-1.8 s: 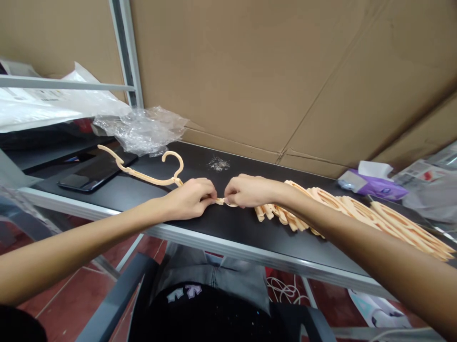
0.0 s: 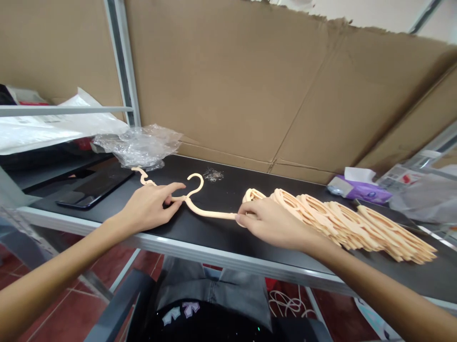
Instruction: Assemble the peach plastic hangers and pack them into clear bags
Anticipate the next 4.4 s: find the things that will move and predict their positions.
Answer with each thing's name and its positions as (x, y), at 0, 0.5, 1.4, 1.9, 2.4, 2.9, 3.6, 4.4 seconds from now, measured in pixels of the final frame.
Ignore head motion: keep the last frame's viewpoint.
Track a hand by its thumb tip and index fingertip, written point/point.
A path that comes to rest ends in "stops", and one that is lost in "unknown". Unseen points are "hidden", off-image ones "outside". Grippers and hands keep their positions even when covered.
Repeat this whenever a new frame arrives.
peach folding plastic hanger: (187, 199) (182, 204) (186, 219) (170, 244) (171, 244) (179, 232) (190, 216) (186, 229)
left hand: (181, 200)/(185, 190) (178, 209)/(178, 200) (185, 221)/(175, 207) (163, 243)/(171, 209) (181, 208)/(183, 205) (175, 195)/(180, 192) (180, 205)/(162, 215) (196, 211)/(194, 213)
right hand: (240, 218)/(243, 228) (227, 229)/(225, 237) (209, 255)/(204, 250) (223, 256)/(210, 261) (224, 253)/(213, 258) (223, 251)/(216, 255) (209, 248)/(210, 250) (203, 237)/(200, 242)

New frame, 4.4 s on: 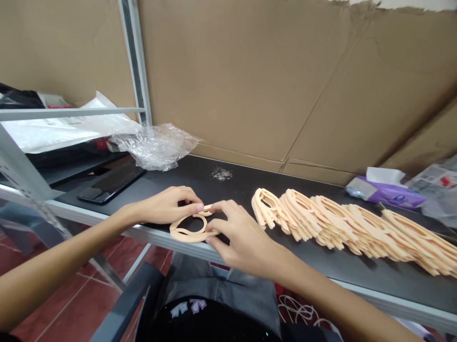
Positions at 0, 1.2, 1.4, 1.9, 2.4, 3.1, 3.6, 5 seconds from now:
peach folding plastic hanger: (194, 226) (216, 212) (221, 210) (231, 218) (271, 198) (270, 202) (268, 200) hidden
left hand: (204, 209)/(202, 211) (204, 211)/(207, 205) (203, 210)/(206, 206) (203, 214)/(206, 208) (203, 214)/(205, 210) (202, 214)/(205, 210) (200, 214)/(203, 207) (261, 179)/(257, 172)
right hand: (210, 235)/(208, 239) (222, 225)/(214, 216) (227, 222)/(223, 217) (245, 237)/(233, 215) (278, 208)/(276, 198) (276, 205)/(276, 207) unknown

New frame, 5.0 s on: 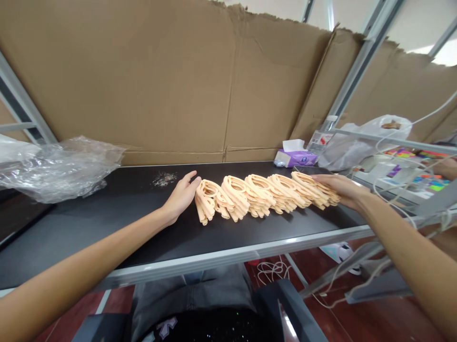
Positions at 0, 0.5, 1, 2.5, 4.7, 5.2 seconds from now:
row of stacked folded peach hangers: (266, 196) (263, 195) (257, 197) (192, 202) (193, 191) (193, 191)
left hand: (199, 177)/(197, 171) (199, 179)/(198, 172) (198, 181)/(197, 173) (121, 184)/(133, 182) (102, 227)/(110, 211) (99, 163)/(82, 143)
right hand: (310, 181)/(304, 181) (305, 183)/(301, 181) (298, 184)/(294, 183) (250, 187)/(246, 183) unknown

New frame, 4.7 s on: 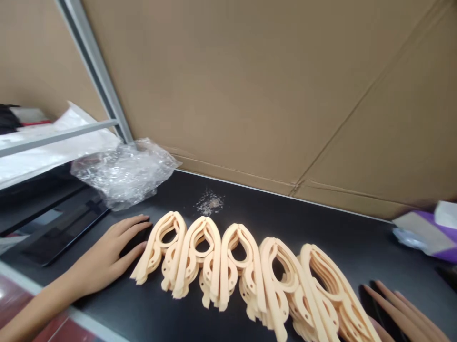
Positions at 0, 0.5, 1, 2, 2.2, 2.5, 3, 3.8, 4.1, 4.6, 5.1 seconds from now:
small clear plastic bag: hidden (144, 149) (160, 149) (288, 202) (283, 210) (281, 213) (279, 213) (275, 215) (273, 214) (271, 213) (275, 212)
left hand: (140, 244)/(151, 226) (150, 176)/(140, 153) (141, 154)/(140, 154) (280, 208)/(277, 211) (279, 224)/(274, 220) (277, 195)/(276, 196) (264, 209)/(270, 196) (266, 208)/(270, 189) (268, 186)/(267, 188) (262, 183)/(262, 187) (268, 188)/(268, 181)

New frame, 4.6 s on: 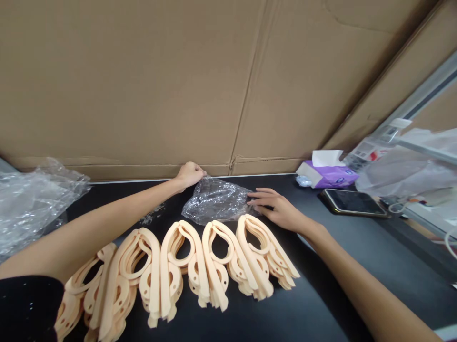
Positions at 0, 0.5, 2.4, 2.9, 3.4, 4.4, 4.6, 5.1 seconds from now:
small clear plastic bag: (217, 199) (219, 198) (231, 202) (230, 197) (219, 192) (212, 193) (200, 196) (186, 201)
peach folding plastic hanger: hidden hidden hidden hidden (327, 241) (257, 184) (247, 184) (223, 187)
left hand: (204, 174)/(205, 178) (207, 178)/(208, 171) (263, 213)/(247, 211) (249, 209)/(235, 201) (222, 179)/(220, 182) (227, 179)/(226, 183) (218, 174)/(218, 180) (196, 182)/(199, 187)

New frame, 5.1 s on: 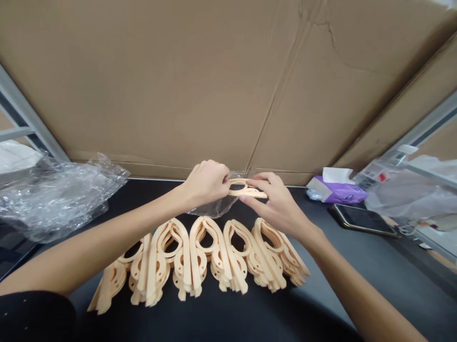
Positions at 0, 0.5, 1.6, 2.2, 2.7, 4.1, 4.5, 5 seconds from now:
row of stacked folded peach hangers: (204, 256) (204, 256) (204, 256) (204, 256) (204, 256) (201, 250) (197, 240) (197, 238)
small clear plastic bag: (220, 195) (231, 199) (259, 201) (271, 206) stops
peach folding plastic hanger: (247, 188) (262, 193) (301, 218) (305, 222) (319, 232) stops
left hand: (223, 182)/(224, 187) (246, 192)/(248, 195) (110, 237)/(118, 225) (260, 224)/(268, 213) (124, 262)/(139, 224) (157, 279)/(165, 247) (158, 266)/(164, 235) (157, 260)/(163, 230)
right hand: (243, 196)/(241, 184) (258, 199)/(257, 189) (304, 225)/(299, 220) (310, 234)/(301, 228) (315, 274)/(308, 259) (251, 278)/(247, 243) (243, 265)/(241, 233) (240, 255)/(239, 226)

